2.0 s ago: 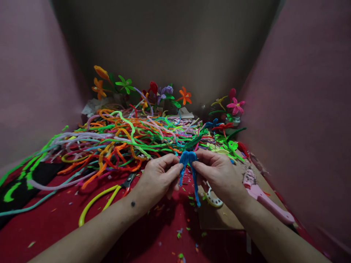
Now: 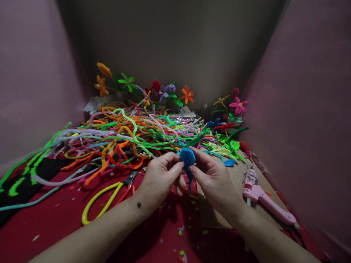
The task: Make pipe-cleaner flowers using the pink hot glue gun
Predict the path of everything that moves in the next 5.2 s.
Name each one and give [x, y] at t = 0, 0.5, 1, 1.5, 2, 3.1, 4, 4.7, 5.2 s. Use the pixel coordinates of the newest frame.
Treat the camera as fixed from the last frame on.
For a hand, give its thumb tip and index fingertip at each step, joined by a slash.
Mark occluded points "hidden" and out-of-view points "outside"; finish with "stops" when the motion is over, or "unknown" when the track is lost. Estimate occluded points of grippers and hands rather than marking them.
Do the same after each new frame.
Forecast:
thick blue pipe-cleaner bud: [187, 156] [187, 156] [186, 155] [186, 159] [186, 161] [186, 163] [188, 165] [192, 165] [194, 166]
left hand: [188, 162]/[188, 167] [187, 163]/[188, 166] [184, 156]/[179, 151] [179, 161]/[185, 155] [179, 161]/[185, 159] [179, 162]/[184, 160] [183, 164]/[186, 164] [180, 169]/[193, 166] [183, 172]/[191, 152]
right hand: [191, 165]/[184, 148] [188, 165]/[183, 174] [190, 162]/[184, 172] [191, 165]/[185, 172] [188, 168]/[182, 172] [192, 168]/[191, 176] [192, 171]/[189, 181] [200, 168]/[193, 170] [206, 167]/[195, 166]

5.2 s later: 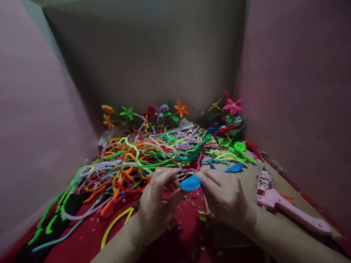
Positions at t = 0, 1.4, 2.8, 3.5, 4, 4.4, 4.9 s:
thick blue pipe-cleaner bud: [190, 183] [190, 180] [187, 182] [189, 170] [185, 173] [194, 185] [194, 189]
blue pipe-cleaner petal: [212, 164] [212, 164] [212, 164] [212, 164] [212, 164] [212, 164] [218, 172]
left hand: [181, 190]/[180, 172] [182, 184]/[187, 179] [180, 180]/[183, 181] [193, 184]/[191, 180] [195, 186]/[195, 186] [194, 197]/[188, 202] [216, 174]/[221, 174]
right hand: [203, 182]/[194, 181] [197, 185]/[194, 191] [195, 188]/[195, 196] [195, 181]/[196, 185] [198, 184]/[198, 176] [233, 149]/[233, 144] [249, 143]/[247, 140]

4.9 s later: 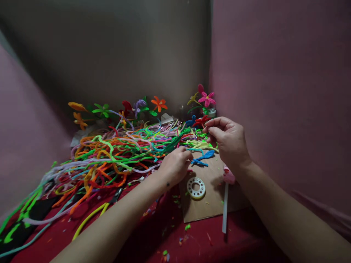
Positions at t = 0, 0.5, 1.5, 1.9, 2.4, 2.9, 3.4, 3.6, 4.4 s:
blue pipe-cleaner petal: [209, 154] [209, 143] [194, 140] [192, 147] [187, 147] [185, 146] [183, 146] [192, 139] [179, 155]
blue pipe-cleaner petal: [193, 161] [197, 146] [182, 146] [180, 151] [170, 151] [167, 150] [179, 158] [188, 169] [185, 174]
left hand: [188, 161]/[193, 162] [195, 148]/[198, 148] [183, 162]/[186, 166] [178, 157]/[178, 158] [177, 157]/[174, 159] [172, 157]/[171, 157] [180, 163]/[182, 166] [189, 173]/[186, 180] [186, 167]/[183, 167]
right hand: [209, 130]/[207, 127] [220, 126]/[217, 123] [183, 146]/[188, 152] [180, 155]/[185, 156] [183, 153]/[180, 154] [183, 154]/[181, 153] [183, 153]/[181, 152] [189, 148]/[190, 148] [181, 162]/[178, 158]

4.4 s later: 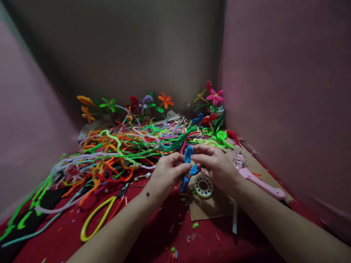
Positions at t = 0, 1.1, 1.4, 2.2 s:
pink hot glue gun: [251, 178] [251, 178] [245, 174] [183, 140]
blue pipe-cleaner petal: [189, 153] [177, 153] [176, 150] [161, 147]
left hand: [196, 165]/[192, 165] [182, 160]/[183, 164] [181, 160]/[185, 161] [164, 155]/[162, 155]
right hand: [191, 160]/[188, 156] [241, 169]/[236, 155] [250, 180]/[243, 156] [188, 148]/[181, 145]

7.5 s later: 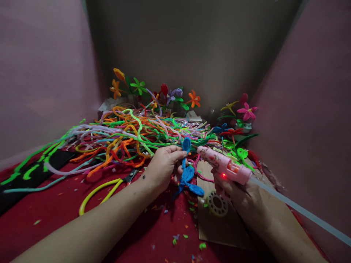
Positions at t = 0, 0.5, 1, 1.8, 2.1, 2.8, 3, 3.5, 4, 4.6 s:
pink hot glue gun: [225, 167] [223, 169] [223, 169] [223, 170] [222, 170] [227, 164] [240, 183] [263, 198] [262, 200] [273, 207]
blue pipe-cleaner petal: [186, 145] [185, 144] [185, 143] [185, 142] [185, 142] [185, 142] [186, 144] [187, 148] [189, 152] [190, 151]
blue pipe-cleaner petal: [197, 191] [197, 191] [197, 191] [197, 191] [197, 191] [197, 191] [197, 191] [197, 191] [197, 191] [205, 183]
left hand: [189, 153]/[186, 157] [188, 152]/[185, 158] [187, 151]/[184, 156] [187, 150]/[185, 155] [186, 151]/[184, 155] [187, 150]/[184, 155] [190, 152]/[185, 157] [191, 155]/[186, 160] [192, 159]/[188, 167] [194, 159]/[188, 164]
right hand: [216, 174]/[208, 153] [215, 175]/[205, 154] [214, 177]/[205, 155] [214, 179]/[205, 157] [214, 178]/[204, 156] [220, 170]/[213, 155] [237, 192]/[235, 166] [263, 198]/[267, 176] [262, 199]/[256, 180] [208, 187]/[199, 182]

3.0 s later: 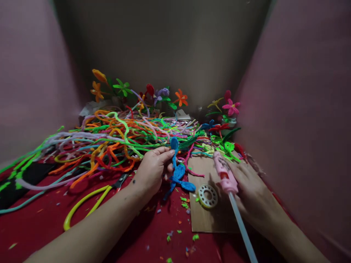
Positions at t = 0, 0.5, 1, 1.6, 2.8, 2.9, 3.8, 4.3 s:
pink hot glue gun: [226, 175] [249, 186] [246, 188] [259, 195] stops
blue pipe-cleaner petal: [174, 144] [176, 147] [178, 151] [179, 150] [196, 163] [198, 164] [193, 158] [194, 161]
blue pipe-cleaner petal: [189, 187] [189, 187] [189, 187] [195, 179] [201, 165] [203, 166] [206, 158] [205, 162]
left hand: [178, 151]/[174, 157] [180, 154]/[176, 159] [181, 158]/[178, 166] [183, 157]/[177, 163] [200, 171]/[200, 177] [200, 172]/[199, 180] [194, 164]/[193, 169] [196, 168]/[191, 174]
right hand: [225, 184]/[221, 160] [248, 187]/[251, 165] [247, 187]/[242, 171] [199, 182]/[190, 179] [204, 158]/[201, 164] [204, 159]/[205, 168] [204, 163]/[208, 166] [204, 164]/[206, 170]

